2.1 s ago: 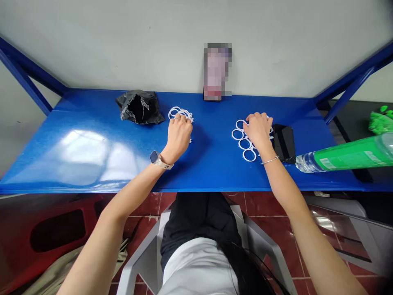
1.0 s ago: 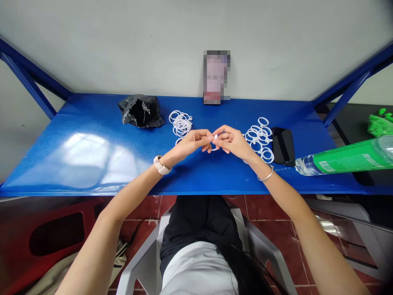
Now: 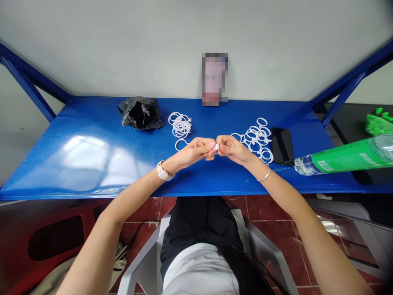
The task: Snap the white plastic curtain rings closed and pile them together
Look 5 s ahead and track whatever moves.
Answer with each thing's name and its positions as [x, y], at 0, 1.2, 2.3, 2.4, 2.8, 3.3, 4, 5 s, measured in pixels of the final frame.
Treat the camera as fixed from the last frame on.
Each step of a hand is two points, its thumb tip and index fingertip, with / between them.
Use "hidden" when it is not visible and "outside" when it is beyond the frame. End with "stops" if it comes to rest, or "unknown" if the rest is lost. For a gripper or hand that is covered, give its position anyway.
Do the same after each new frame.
white plastic curtain ring: [236, 138] [236, 138] [236, 138] [234, 139] [217, 143] [210, 145] [214, 144] [215, 146]
left hand: [218, 143]/[206, 155] [213, 133]/[202, 148] [186, 127]/[187, 134] [186, 127]/[186, 134] [201, 130]/[199, 129] [218, 138]/[210, 149] [217, 136]/[211, 148] [215, 139]/[202, 149]
right hand: [219, 147]/[221, 151] [221, 135]/[221, 145] [241, 134]/[240, 135] [239, 134]/[238, 136] [220, 137]/[219, 138] [211, 142]/[209, 140] [212, 141]/[215, 140] [222, 141]/[224, 148]

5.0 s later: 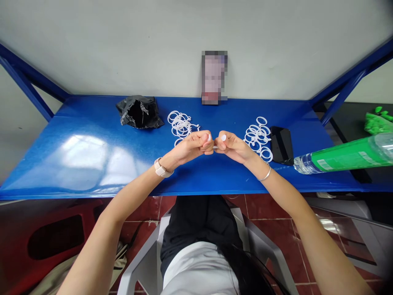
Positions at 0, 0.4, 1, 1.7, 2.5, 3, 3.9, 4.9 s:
white plastic curtain ring: [214, 145] [214, 145] [215, 137] [194, 125] hidden hidden hidden hidden
white plastic curtain ring: [262, 120] [262, 120] [262, 120] [262, 120] [244, 122] [213, 144] [218, 143] [196, 127]
left hand: [214, 138]/[202, 148] [213, 137]/[203, 149] [215, 134]/[212, 145] [198, 130]/[196, 136] [190, 127]/[190, 131] [213, 145]/[215, 139] [219, 140]/[212, 151] [197, 128]/[197, 134]
right hand: [222, 140]/[224, 147] [221, 139]/[224, 148] [220, 132]/[220, 141] [239, 123]/[240, 115] [243, 126]/[239, 125] [212, 141]/[212, 145] [215, 136]/[219, 149] [236, 126]/[237, 124]

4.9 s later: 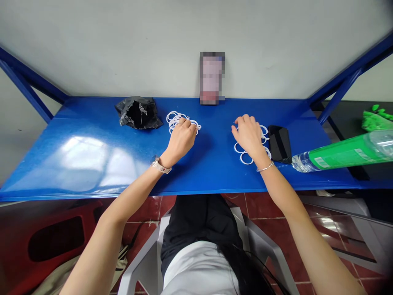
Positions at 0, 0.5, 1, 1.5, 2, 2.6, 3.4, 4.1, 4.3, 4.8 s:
white plastic curtain ring: [239, 133] [238, 134] [212, 146] [210, 141] [214, 146] [212, 141] [212, 142] [195, 130] hidden hidden
white plastic curtain ring: hidden hidden [239, 136] [239, 136] [239, 136] [239, 136] [239, 136] [237, 138] [236, 132] [218, 144]
left hand: [196, 128]/[196, 134] [191, 126]/[193, 129] [210, 142]/[209, 141] [217, 138]/[213, 142] [215, 135]/[210, 144] [215, 134]/[204, 146] [212, 132]/[201, 145] [194, 131]/[197, 128] [202, 133]/[205, 130] [218, 148]/[215, 145]
right hand: [235, 125]/[235, 124] [244, 129]/[240, 129] [211, 139]/[208, 142] [209, 135]/[210, 135] [211, 134]/[213, 142] [213, 136]/[218, 145] [217, 135]/[219, 144] [241, 134]/[237, 134] [238, 127]/[235, 127] [210, 134]/[216, 134]

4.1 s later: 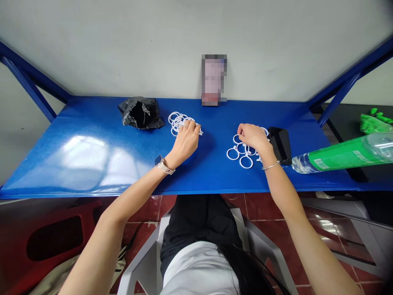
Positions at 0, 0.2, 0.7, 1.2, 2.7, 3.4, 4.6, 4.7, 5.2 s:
white plastic curtain ring: [238, 139] [236, 133] [219, 144] [215, 139] [213, 135] [197, 132] hidden hidden hidden
white plastic curtain ring: [233, 153] [233, 153] [233, 153] [233, 153] [233, 153] [231, 152] [214, 145] stops
left hand: [195, 131]/[199, 128] [203, 133]/[206, 130] [219, 148]/[215, 146] [217, 138]/[211, 146] [213, 131]/[204, 145] [198, 134]/[198, 133] [217, 138]/[209, 147] [216, 137]/[208, 147] [217, 138]/[206, 149]
right hand: [242, 135]/[238, 135] [239, 128]/[236, 128] [212, 135]/[217, 135] [215, 131]/[216, 141] [218, 134]/[213, 140] [233, 147]/[235, 146] [213, 137]/[216, 145] [214, 137]/[218, 145] [217, 136]/[220, 146]

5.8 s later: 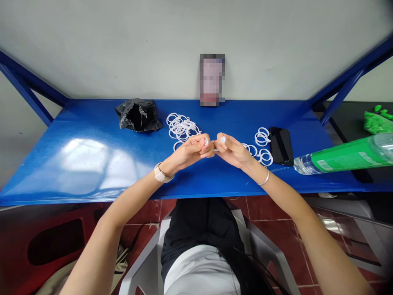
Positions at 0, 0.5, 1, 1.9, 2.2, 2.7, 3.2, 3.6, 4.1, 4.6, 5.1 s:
white plastic curtain ring: [214, 147] [200, 131] hidden hidden hidden hidden hidden hidden hidden hidden hidden
white plastic curtain ring: [261, 139] [261, 139] [260, 138] [226, 144] [220, 146] [212, 143] [212, 146] [213, 145] [197, 143] [197, 143] hidden
white plastic curtain ring: hidden hidden hidden hidden hidden hidden hidden hidden [233, 145] [231, 148] [215, 146]
left hand: [212, 140]/[200, 150] [203, 131]/[200, 141] [189, 130]/[186, 132] [200, 132]/[197, 133] [217, 151]/[217, 146] [216, 139]/[211, 146] [215, 141]/[207, 150] [214, 139]/[205, 147] [196, 126]/[194, 133] [190, 129]/[188, 131] [214, 141]/[214, 143]
right hand: [221, 136]/[225, 146] [230, 126]/[228, 124] [260, 134]/[256, 128] [223, 140]/[223, 140] [212, 137]/[217, 137] [212, 136]/[214, 145] [215, 142]/[219, 151] [217, 139]/[220, 147] [226, 134]/[230, 139] [224, 150]/[233, 150] [213, 146]/[215, 146]

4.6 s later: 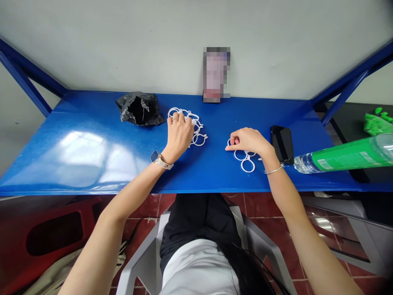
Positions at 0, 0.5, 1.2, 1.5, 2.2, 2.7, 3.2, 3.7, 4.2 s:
white plastic curtain ring: [232, 145] [217, 142] [217, 144] [217, 143] [217, 143] [209, 134] [200, 139] [200, 139] hidden
white plastic curtain ring: [240, 154] [240, 154] [240, 154] [240, 154] [240, 154] [240, 154] [241, 152] [238, 142] [216, 144]
left hand: [192, 125]/[190, 127] [216, 137]/[216, 140] [220, 141]/[215, 154] [219, 140]/[213, 152] [217, 138]/[207, 151] [214, 135]/[205, 145] [190, 126]/[191, 131] [191, 126]/[191, 128] [217, 141]/[212, 140]
right hand: [226, 147]/[234, 147] [215, 142]/[217, 142] [219, 140]/[218, 147] [220, 139]/[220, 145] [223, 138]/[225, 146] [225, 133]/[222, 130] [241, 150]/[246, 144] [237, 138]/[239, 140] [215, 139]/[216, 142]

